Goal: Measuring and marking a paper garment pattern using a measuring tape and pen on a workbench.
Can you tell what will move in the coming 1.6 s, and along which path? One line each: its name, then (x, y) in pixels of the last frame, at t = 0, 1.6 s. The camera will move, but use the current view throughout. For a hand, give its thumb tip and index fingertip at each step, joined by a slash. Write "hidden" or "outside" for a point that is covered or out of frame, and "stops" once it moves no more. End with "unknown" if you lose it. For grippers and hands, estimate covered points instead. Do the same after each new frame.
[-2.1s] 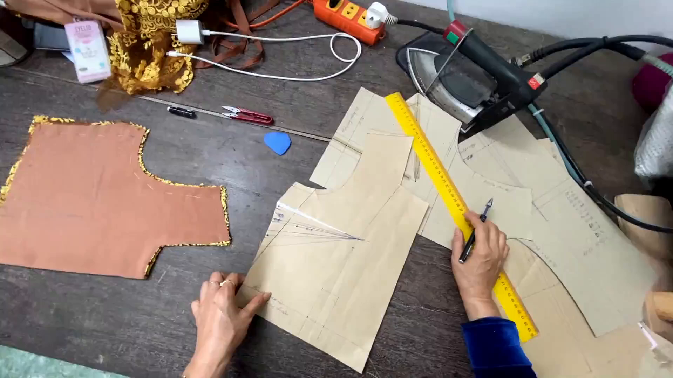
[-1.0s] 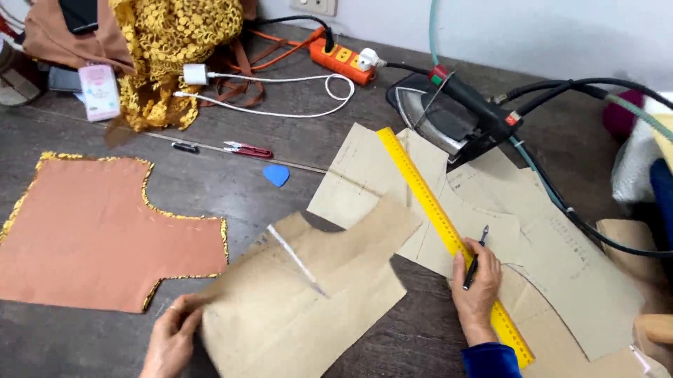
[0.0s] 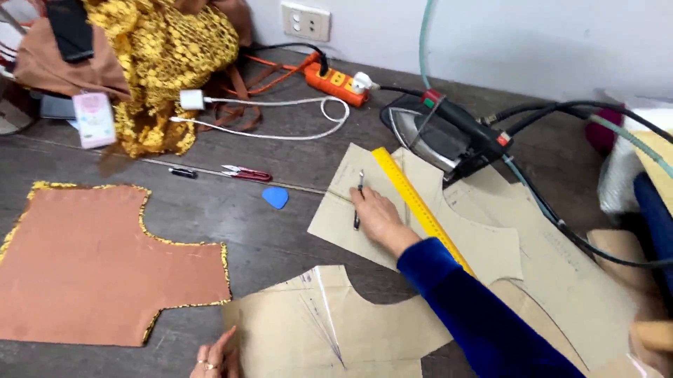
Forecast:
brown paper bodice pattern with taped dart: (326, 336) (342, 328)
left hand: (228, 351)/(233, 327) (243, 333)/(248, 316)
right hand: (369, 211)/(351, 189) (461, 319)/(455, 313)

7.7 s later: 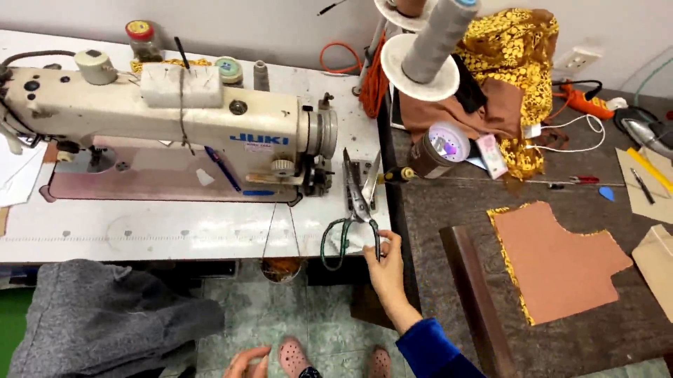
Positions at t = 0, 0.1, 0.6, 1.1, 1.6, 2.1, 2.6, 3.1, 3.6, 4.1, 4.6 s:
brown paper bodice pattern with taped dart: (657, 268) (657, 268) (657, 268) (657, 268) (657, 268) (657, 268) (657, 268) (657, 268) (663, 279) (655, 290) (652, 295)
large green-handled tailor's scissors: (359, 210) (361, 207) (360, 204) (416, 289) (626, 370) outside outside outside outside outside outside
right hand: (368, 244)/(377, 233) (370, 241)/(379, 230) (375, 243)/(382, 230) (462, 336)/(461, 317) outside outside outside outside outside outside outside

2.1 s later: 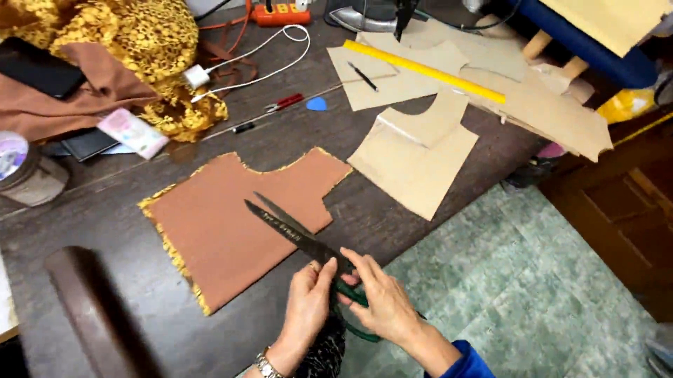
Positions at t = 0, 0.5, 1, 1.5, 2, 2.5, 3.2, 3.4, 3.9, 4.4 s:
brown paper bodice pattern with taped dart: (414, 153) (414, 153) (414, 153) (409, 157) (402, 174) (398, 181) (415, 201) (415, 211) (422, 196) (419, 203)
large green-handled tailor's scissors: (321, 253) (401, 182) (446, 108) (448, 107) (450, 105) (453, 110) (462, 86) (458, 86) (455, 88) (464, 77)
left hand: (336, 258)/(337, 279) (355, 199)/(356, 196) (354, 196)/(345, 194) (393, 169)/(382, 173) (387, 190)/(378, 192) (387, 198)/(378, 204) (435, 226)/(428, 240) (444, 236)/(437, 256) (432, 122)/(417, 117) (422, 120)/(415, 119)
right hand: (347, 300)/(343, 250) (401, 198)/(405, 186) (452, 128)/(456, 117) (454, 122)/(453, 112) (456, 118)/(455, 114) (457, 118)/(464, 119) (467, 89)/(469, 90) (466, 89)/(467, 92) (464, 89)/(459, 93) (473, 71)/(475, 87)

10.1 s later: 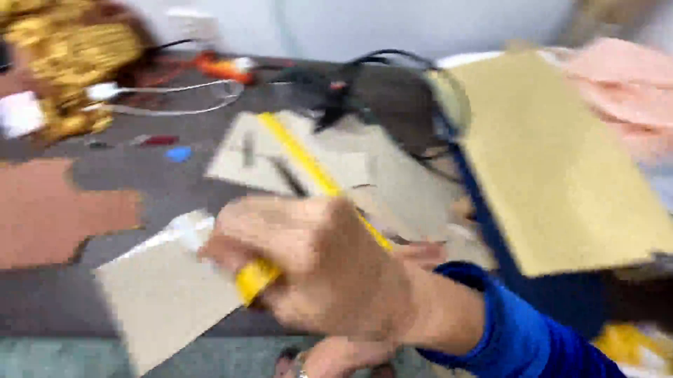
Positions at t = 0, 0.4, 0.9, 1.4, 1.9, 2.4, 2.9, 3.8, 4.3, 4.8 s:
large green-handled tailor's scissors: (294, 184) (294, 184) (294, 184) (294, 184) (294, 184) (294, 184) (281, 182) (294, 195) stops
yellow and white measuring tape: (256, 279) (361, 178) (321, 190) (337, 210) (426, 215) (312, 228) (297, 243) (320, 233) (323, 252) (357, 243)
left hand: (415, 363)/(412, 350) (283, 354)/(292, 367) (171, 349)/(180, 358) (206, 235)/(202, 231) (298, 180)/(301, 180) (236, 235)/(235, 239) (201, 260)/(202, 270) (212, 249)/(211, 252) (219, 232)/(218, 230) (198, 259)/(205, 261)
right hand: (225, 244)/(234, 251) (232, 17)/(235, 34) (349, 40)/(344, 55) (382, 134)/(385, 137) (407, 140)/(412, 132) (292, 189)/(292, 177) (279, 191)/(275, 183) (257, 221)/(246, 207) (226, 236)/(208, 211) (263, 203)/(252, 200)

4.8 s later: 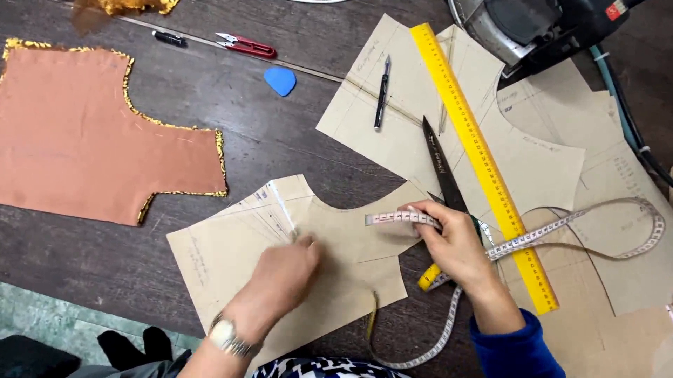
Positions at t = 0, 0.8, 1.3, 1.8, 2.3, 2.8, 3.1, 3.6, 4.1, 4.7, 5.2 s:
yellow and white measuring tape: (489, 254) (452, 264) (450, 257) (446, 251) (442, 248) (438, 242) (437, 241) (436, 242) (437, 243) (440, 243) (440, 233)
left hand: (304, 266)/(309, 264) (314, 215)/(323, 207) (295, 190)/(301, 187) (299, 186)/(304, 182) (299, 185)/(304, 180) (288, 179)/(306, 175) (288, 178)/(304, 174) (288, 180)/(303, 174) (286, 182)/(298, 179) (285, 181)/(292, 184) (288, 177)/(302, 174)
right hand: (416, 220)/(399, 208) (335, 222)/(328, 214) (320, 203)/(319, 200) (319, 196)/(321, 196) (319, 198)/(320, 197) (316, 193)/(320, 195) (316, 193)/(320, 195) (315, 193)/(318, 195) (314, 194)/(317, 191) (320, 190)/(320, 192) (322, 187)/(321, 189)

